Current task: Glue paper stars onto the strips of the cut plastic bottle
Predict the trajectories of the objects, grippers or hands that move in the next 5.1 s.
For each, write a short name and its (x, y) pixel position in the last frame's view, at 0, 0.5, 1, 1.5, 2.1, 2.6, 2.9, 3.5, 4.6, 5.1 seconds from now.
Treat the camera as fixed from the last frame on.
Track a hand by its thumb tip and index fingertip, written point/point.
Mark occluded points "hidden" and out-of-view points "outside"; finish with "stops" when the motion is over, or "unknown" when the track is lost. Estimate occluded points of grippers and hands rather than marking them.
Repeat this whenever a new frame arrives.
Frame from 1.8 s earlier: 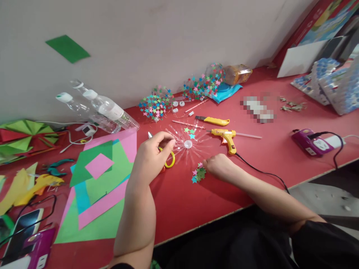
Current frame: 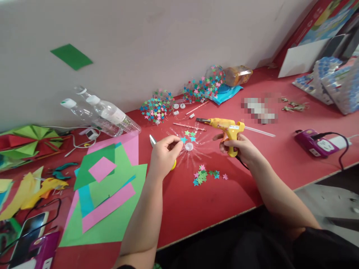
yellow hot glue gun: (228, 128) (218, 144) (218, 145) (218, 145) (219, 146) (219, 146) (219, 146) (231, 140) (222, 144) (222, 145)
right hand: (225, 143)/(221, 138) (213, 152)/(211, 155) (213, 152)/(215, 158) (212, 152)/(212, 156) (213, 153)/(207, 151) (212, 154)/(208, 152) (212, 153)/(207, 151) (225, 147)/(219, 151) (217, 151)/(213, 154) (217, 151)/(213, 152)

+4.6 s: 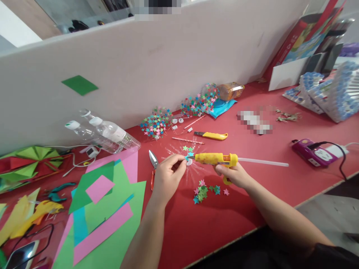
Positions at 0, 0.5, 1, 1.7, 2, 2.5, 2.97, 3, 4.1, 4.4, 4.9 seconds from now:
yellow hot glue gun: (219, 159) (219, 160) (218, 161) (223, 144) (223, 146) (230, 147) stops
blue paper star: (187, 158) (187, 158) (187, 157) (182, 154) (175, 155) (180, 162) (179, 162) (179, 162) hidden hidden (186, 160)
left hand: (185, 161)/(186, 165) (185, 161)/(186, 165) (184, 161)/(186, 165) (180, 157)/(181, 162) (174, 158)/(175, 163) (178, 163)/(178, 170) (177, 162)/(178, 168) (177, 162)/(178, 168) (183, 163)/(184, 156) (183, 164)/(186, 162) (183, 163)/(188, 162)
right hand: (214, 167)/(211, 170) (214, 167)/(210, 168) (213, 169)/(205, 164) (223, 152)/(222, 152) (219, 151)/(228, 159) (205, 160)/(207, 161) (185, 163)/(185, 164) (185, 163)/(184, 164) (187, 158)/(188, 160) stops

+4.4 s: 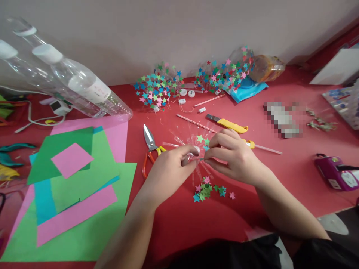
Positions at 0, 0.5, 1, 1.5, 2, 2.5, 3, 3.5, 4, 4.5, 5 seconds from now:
blue paper star: hidden (200, 157) (200, 157) (198, 155) (198, 153) (199, 152) (197, 150) (204, 153) (206, 154) (207, 153) (209, 157)
left hand: (195, 160)/(199, 157) (196, 160)/(201, 159) (198, 160)/(201, 161) (200, 159)/(199, 160) (200, 157)/(198, 159) (202, 155)/(199, 156) (199, 152)/(198, 153) (201, 152)/(198, 156) (200, 151)/(197, 159) (200, 153)/(197, 157) (203, 155)/(198, 159)
right hand: (207, 157)/(206, 160) (208, 155)/(208, 159) (205, 154)/(205, 155) (204, 152)/(204, 155) (203, 150)/(203, 154) (205, 148)/(206, 154) (206, 148)/(206, 152) (210, 145)/(211, 149) (215, 146)/(215, 150) (218, 149)/(217, 153) (217, 150)/(216, 154)

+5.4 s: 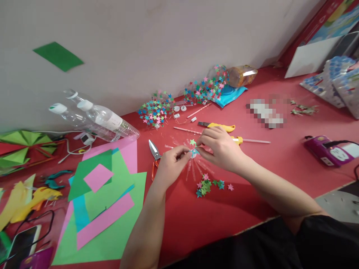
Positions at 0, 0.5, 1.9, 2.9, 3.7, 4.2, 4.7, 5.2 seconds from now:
blue paper star: (195, 152) (192, 153) hidden hidden (197, 143) stops
left hand: (192, 153)/(192, 157) (192, 155)/(193, 157) (186, 155)/(185, 156) (186, 155)/(185, 158) (182, 154)/(182, 157) (178, 147)/(181, 141) (177, 153)/(178, 151) (177, 154)/(179, 152)
right hand: (197, 146)/(199, 149) (194, 152)/(195, 155) (191, 157)/(189, 151) (190, 152)/(192, 155) (207, 144)/(208, 145) (211, 171)/(207, 172) (212, 152)/(211, 154) (213, 146)/(211, 147)

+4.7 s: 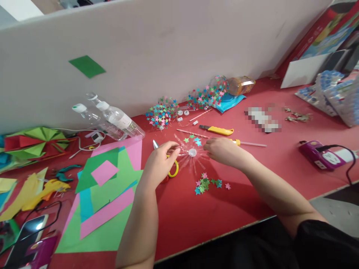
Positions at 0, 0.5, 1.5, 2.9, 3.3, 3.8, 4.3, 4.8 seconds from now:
yellow hot glue gun: (235, 143) (232, 142) (227, 142) (227, 143) (227, 142) (227, 142) (237, 127) (249, 132)
blue paper star: hidden hidden hidden hidden hidden hidden (223, 171) (220, 164)
left hand: (179, 149)/(180, 148) (179, 150)/(180, 149) (209, 181)/(209, 185) (213, 184)/(215, 177) (221, 180)/(220, 176) (219, 177)/(220, 179) (224, 173)/(222, 169) (222, 163)/(217, 164)
right hand: (211, 151)/(210, 153) (211, 145)/(210, 146) (228, 146)/(235, 150) (228, 147)/(232, 147) (227, 146)/(232, 146) (228, 146)/(231, 146) (236, 136)/(233, 133) (236, 146)/(233, 140)

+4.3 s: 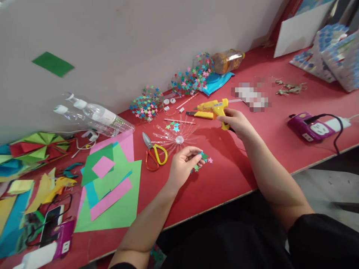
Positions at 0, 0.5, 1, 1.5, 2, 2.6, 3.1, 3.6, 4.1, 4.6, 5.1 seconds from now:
yellow hot glue gun: (217, 108) (220, 112) (209, 125) (212, 124) (204, 134) stops
blue paper star: (201, 154) (196, 148) (199, 141) (182, 131) (174, 130) stops
left hand: (202, 156)/(201, 152) (198, 146)/(194, 148) (200, 141)/(195, 137) (181, 135)/(181, 137) (172, 134)/(173, 137) (172, 135)/(173, 137) (172, 135)/(173, 138) (172, 134)/(174, 137) (172, 134)/(174, 137) (172, 134)/(174, 137) (174, 136)/(177, 137)
right hand: (217, 118)/(216, 116) (210, 128)/(209, 123) (201, 138)/(202, 138) (201, 133)/(201, 135) (198, 142)/(192, 137) (197, 143)/(193, 139) (196, 143)/(192, 139) (196, 143)/(190, 138) (196, 144)/(194, 143) stops

